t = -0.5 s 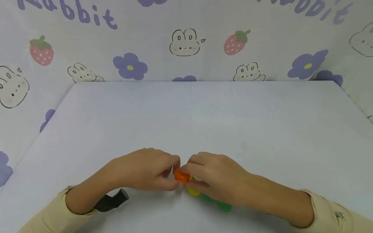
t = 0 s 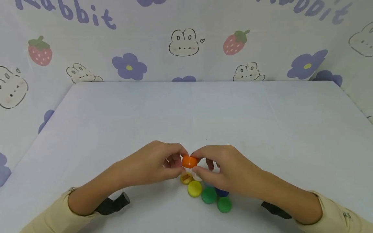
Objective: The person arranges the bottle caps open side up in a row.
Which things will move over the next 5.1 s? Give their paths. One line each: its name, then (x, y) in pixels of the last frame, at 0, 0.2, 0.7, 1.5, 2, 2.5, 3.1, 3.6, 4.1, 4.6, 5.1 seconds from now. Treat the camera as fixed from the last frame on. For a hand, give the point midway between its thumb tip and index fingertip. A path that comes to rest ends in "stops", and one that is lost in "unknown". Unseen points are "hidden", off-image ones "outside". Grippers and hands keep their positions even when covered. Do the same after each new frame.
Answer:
orange bottle cap: (189, 162) (191, 164) (193, 161) (197, 157) (197, 158) (195, 152) (189, 138) (184, 135) (183, 137) stops
left hand: (188, 162) (191, 159) (195, 159) (197, 154) (197, 157) (194, 151) (190, 139) (185, 136) stops
right hand: (195, 163) (197, 164) (201, 156) (201, 154) (200, 158) (199, 153) (193, 139) (190, 135) stops

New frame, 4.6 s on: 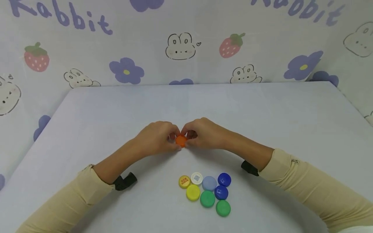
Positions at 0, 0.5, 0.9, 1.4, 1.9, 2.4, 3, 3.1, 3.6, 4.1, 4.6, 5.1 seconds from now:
plain yellow bottle cap: (193, 193) (193, 193) (193, 193) (193, 193) (193, 192) (194, 193) (194, 192) (194, 191) (193, 182) (195, 181) (196, 178) (195, 166)
left hand: (183, 141) (182, 140) (179, 146) (190, 182) (192, 186) (192, 188) (193, 188) (192, 186) (191, 179) (193, 177) (195, 176) (194, 161)
right hand: (188, 139) (188, 136) (196, 148) (200, 181) (199, 187) (198, 191) (197, 190) (196, 189) (195, 181) (196, 179) (199, 177) (198, 161)

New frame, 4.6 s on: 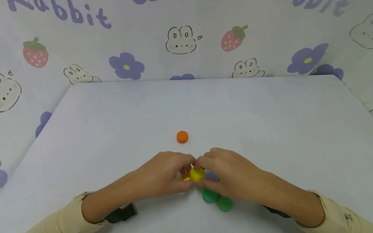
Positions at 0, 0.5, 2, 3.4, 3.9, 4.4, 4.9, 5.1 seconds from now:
plain yellow bottle cap: (197, 174) (196, 162) (195, 137) stops
left hand: (197, 172) (196, 157) (195, 136) (186, 129) (185, 134) stops
right hand: (200, 173) (199, 157) (198, 136) (190, 132) (190, 134) (189, 136) stops

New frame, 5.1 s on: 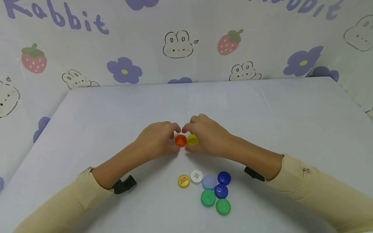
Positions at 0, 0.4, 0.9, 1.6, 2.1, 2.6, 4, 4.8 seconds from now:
green bottle cap: (208, 198) (208, 198) (207, 199) (205, 201) (203, 205) (203, 203) (212, 156) (205, 138)
left hand: (183, 139) (190, 156) (202, 192) (200, 196) (201, 199) (199, 198) (210, 154) (204, 139)
right hand: (188, 141) (204, 168) (212, 195) (210, 193) (209, 200) (206, 199) (213, 155) (208, 138)

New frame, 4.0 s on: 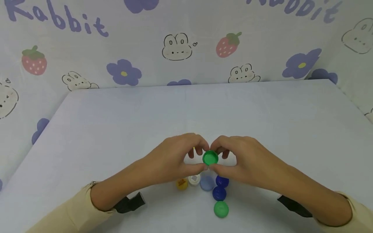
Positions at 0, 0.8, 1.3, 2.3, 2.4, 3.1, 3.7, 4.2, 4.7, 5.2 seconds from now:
green bottle cap: (210, 158) (204, 140) stops
light blue bottle cap: (207, 183) (207, 183) (207, 183) (207, 186) (207, 186) (204, 191) (200, 212) (198, 206) stops
left hand: (208, 156) (203, 140) (202, 141) (204, 180) (205, 180) (202, 187) (196, 204) (195, 201) (196, 202) (197, 204)
right hand: (211, 157) (206, 140) (205, 140) (209, 185) (210, 186) (205, 191) (201, 206) (199, 201) (200, 202) (200, 205)

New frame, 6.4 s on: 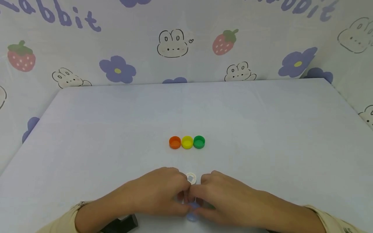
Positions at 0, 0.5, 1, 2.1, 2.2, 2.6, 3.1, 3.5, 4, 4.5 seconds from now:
light blue bottle cap: (192, 210) (196, 213) (196, 210) (210, 146) (211, 143) stops
green bottle cap: (213, 208) (213, 208) (213, 208) (213, 208) (213, 208) (213, 208) (213, 208) (213, 208) (214, 212) (215, 217)
left hand: (191, 199) (190, 208) (192, 205) (207, 146) (208, 144) (210, 141) (208, 140) (210, 183) (213, 203) (212, 207)
right hand: (196, 201) (196, 208) (197, 204) (210, 145) (211, 143) (212, 140) (213, 141) (221, 179) (221, 206) (218, 211)

